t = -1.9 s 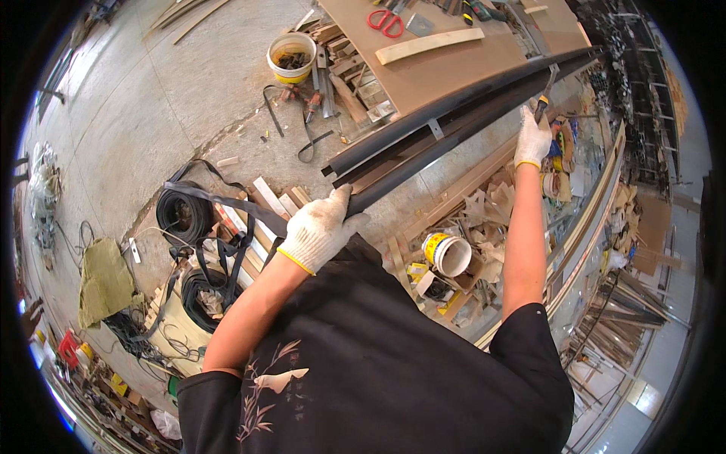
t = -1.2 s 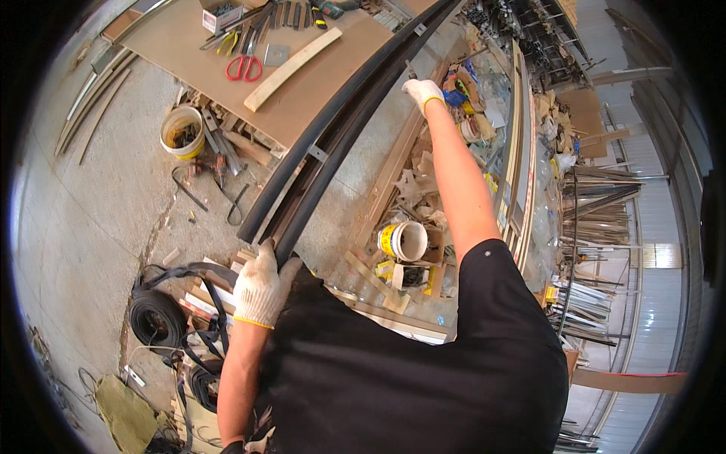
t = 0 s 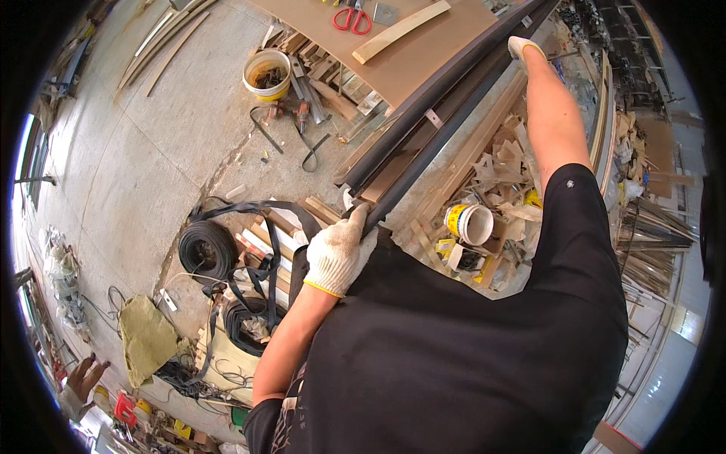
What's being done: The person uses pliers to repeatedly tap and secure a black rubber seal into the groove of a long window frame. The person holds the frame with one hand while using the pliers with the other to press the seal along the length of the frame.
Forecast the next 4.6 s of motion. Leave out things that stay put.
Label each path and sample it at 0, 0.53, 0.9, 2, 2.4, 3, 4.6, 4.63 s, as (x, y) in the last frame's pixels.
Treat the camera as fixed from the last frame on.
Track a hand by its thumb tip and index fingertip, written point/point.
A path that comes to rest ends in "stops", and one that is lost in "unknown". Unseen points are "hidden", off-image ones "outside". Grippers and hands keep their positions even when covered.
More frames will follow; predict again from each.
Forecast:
pliers with black and yellow handles: hidden hidden hidden (497, 61) (498, 73) (499, 92) outside outside
long black rubber seal strip: (437, 143) (430, 143) (423, 149) (381, 55) (381, 55) (381, 55) (482, 19) (484, 20)
long brown and gray window frame: (476, 77) (456, 81) (447, 88) (476, 33) (476, 33) (476, 33) outside outside
left hand: (376, 228)/(362, 207) (382, 223)/(361, 201) (372, 241)/(351, 219) (370, 219)/(346, 188) (425, 115)/(419, 73) (486, 30)/(488, 12) outside outside
right hand: (500, 46)/(504, 50) (485, 28)/(503, 36) (482, 25)/(504, 33) (493, 48)/(491, 52) (503, 83)/(490, 78) (501, 96)/(503, 100) outside outside

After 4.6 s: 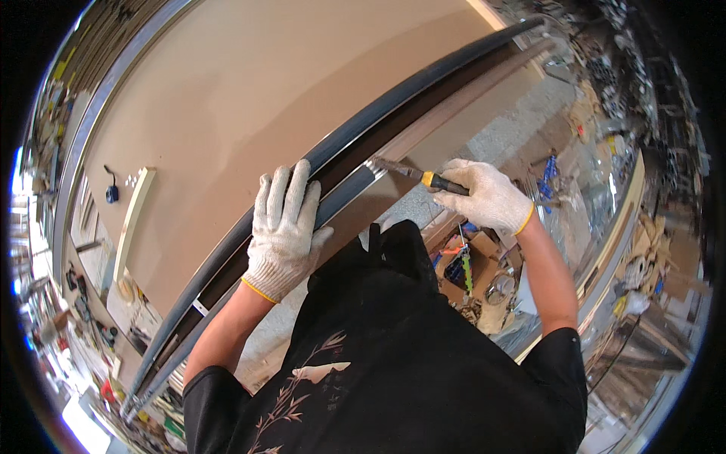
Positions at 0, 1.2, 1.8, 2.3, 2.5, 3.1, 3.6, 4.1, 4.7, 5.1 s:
pliers with black and yellow handles: (424, 177) (410, 136) (449, 105) (446, 91) (467, 84) (278, 344) (217, 406) (176, 419) (126, 414) (117, 389)
long black rubber seal strip: (338, 199) (224, 279) (229, 269) (229, 254) (191, 228) stops
long brown and gray window frame: (242, 259) (204, 314) (215, 313) (211, 320) (173, 253) (173, 253) (173, 253) (173, 253) (173, 253) (128, 404)
left hand: (321, 231)/(317, 185) (302, 184)/(307, 202) (362, 137)/(363, 157) (361, 130)/(362, 146) (374, 114)/(375, 131) (320, 273)/(311, 270) (284, 396)/(286, 392) (221, 418)/(221, 414) (185, 410)/(187, 405) (157, 403)/(158, 396)
right hand: (438, 200)/(442, 188) (430, 132)/(432, 115) (468, 102)/(466, 90) (477, 84)/(466, 73) (490, 91)/(481, 98) (298, 349)/(291, 344) (230, 411)/(229, 402) (188, 424)/(185, 420) (134, 417)/(131, 415) (125, 395)/(119, 389)

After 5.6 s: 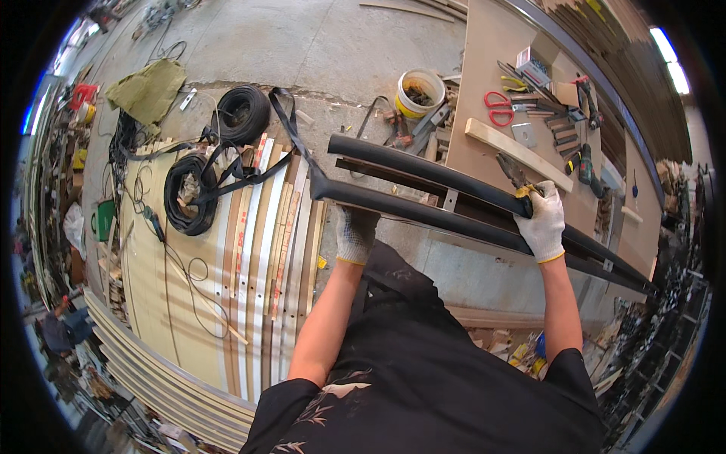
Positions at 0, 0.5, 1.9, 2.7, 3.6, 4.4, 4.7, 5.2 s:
pliers with black and yellow handles: (521, 187) (525, 205) (585, 266) hidden hidden hidden hidden hidden
long black rubber seal strip: (454, 224) (436, 234) (442, 222) (448, 243) (455, 262) (428, 253) (465, 243) (459, 237)
long brown and gray window frame: (533, 233) (525, 233) (535, 217) (549, 236) (549, 248) (528, 242) (543, 241) (545, 241)
left hand: (337, 200)/(357, 188) (326, 229)/(320, 219) (331, 225)/(341, 195) (340, 229)/(338, 209) (328, 219)/(345, 200) (320, 221)/(334, 191) (309, 215)/(331, 186) (311, 211)/(324, 183)
right hand: (519, 209)/(527, 194) (512, 225)/(529, 209) (572, 256)/(562, 274) (539, 264)/(540, 268) (554, 252)/(552, 265) (561, 262)/(561, 273) (559, 249)/(561, 265) (561, 245)/(560, 259)

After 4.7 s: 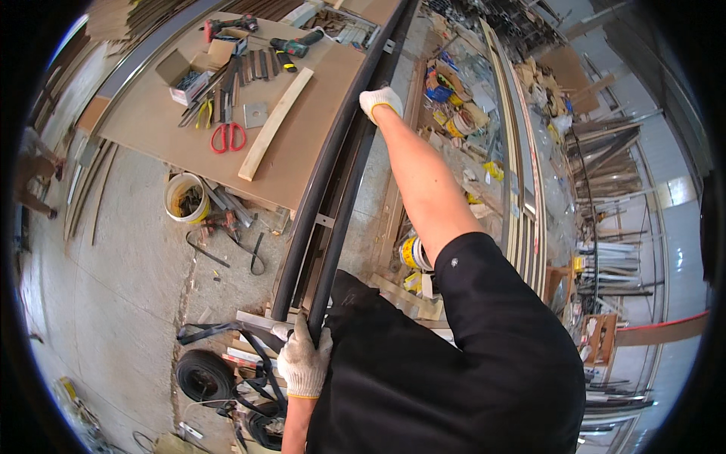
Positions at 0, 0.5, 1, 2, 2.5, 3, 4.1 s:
pliers with black and yellow handles: hidden hidden (397, 122) (416, 120) (456, 89) (437, 37) outside
long black rubber seal strip: (349, 195) (344, 200) (333, 33) (333, 33) (333, 33) (333, 33) (398, 23)
long brown and gray window frame: (361, 125) (360, 122) (327, 31) (327, 31) (327, 31) (327, 31) (387, 26)
left hand: (325, 331)/(300, 313) (321, 329)/(296, 318) (324, 314)/(295, 294) (382, 55)/(385, 34) (394, 14)/(392, 3) (406, 4)/outside outside
right hand: (365, 97)/(379, 95) (362, 94)/(373, 94) (387, 112)/(386, 112) (418, 124)/(414, 125) (452, 87)/(451, 88) (436, 38)/(435, 40) outside

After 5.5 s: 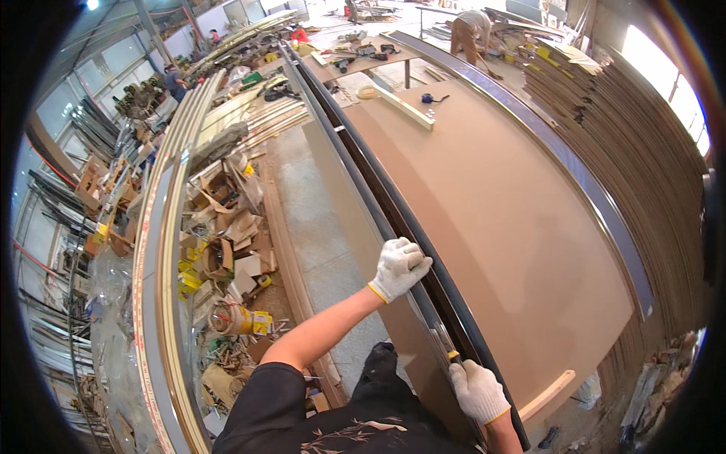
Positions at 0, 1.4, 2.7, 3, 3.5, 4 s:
pliers with black and yellow handles: (451, 353) (306, 155) (263, 82) (263, 74) (286, 47) (293, 49)
long black rubber seal strip: (361, 187) (396, 148) (396, 148) (396, 148) (396, 148) (279, 68)
long brown and gray window frame: (343, 134) (380, 129) (380, 129) (380, 129) (380, 129) (286, 57)
left hand: (429, 261)/(413, 267) (301, 161)/(306, 165) (259, 85)/(264, 87) (261, 76)/(264, 77) (277, 52)/(280, 48) (274, 55)/(281, 55)
right hand: (453, 367)/(463, 379) (297, 159)/(298, 167) (260, 82)/(258, 85) (260, 74)/(259, 76) (282, 49)/(284, 47) (290, 50)/(291, 49)

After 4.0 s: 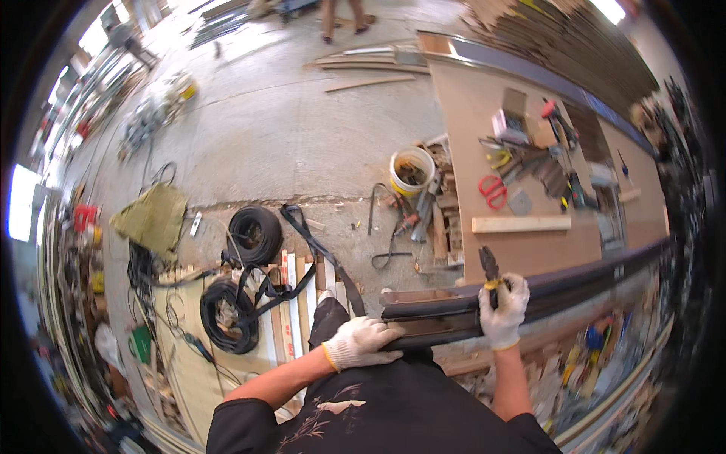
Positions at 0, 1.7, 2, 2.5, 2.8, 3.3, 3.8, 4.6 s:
pliers with black and yellow handles: (491, 279) hidden hidden hidden hidden hidden (577, 318) (557, 322)
long black rubber seal strip: (448, 336) (463, 329) (463, 331) (474, 332) (473, 342) (468, 335) (486, 185) (486, 185)
long brown and gray window frame: (544, 301) (534, 300) (535, 298) (540, 296) (541, 309) (539, 299) (503, 176) (503, 176)
left hand: (396, 355)/(400, 330) (378, 349)/(391, 321) (386, 348)/(395, 323) (382, 352)/(389, 330) (373, 358)/(384, 334) (374, 353)/(381, 332) (391, 353)/(409, 325) (574, 284)/(592, 256)
right hand: (486, 290)/(494, 285) (566, 293)/(568, 297) (569, 285)/(571, 290) (578, 277)/(579, 284) (592, 287)/(590, 294) (580, 282)/(579, 285) (579, 312)/(579, 306) (548, 332)/(547, 326)

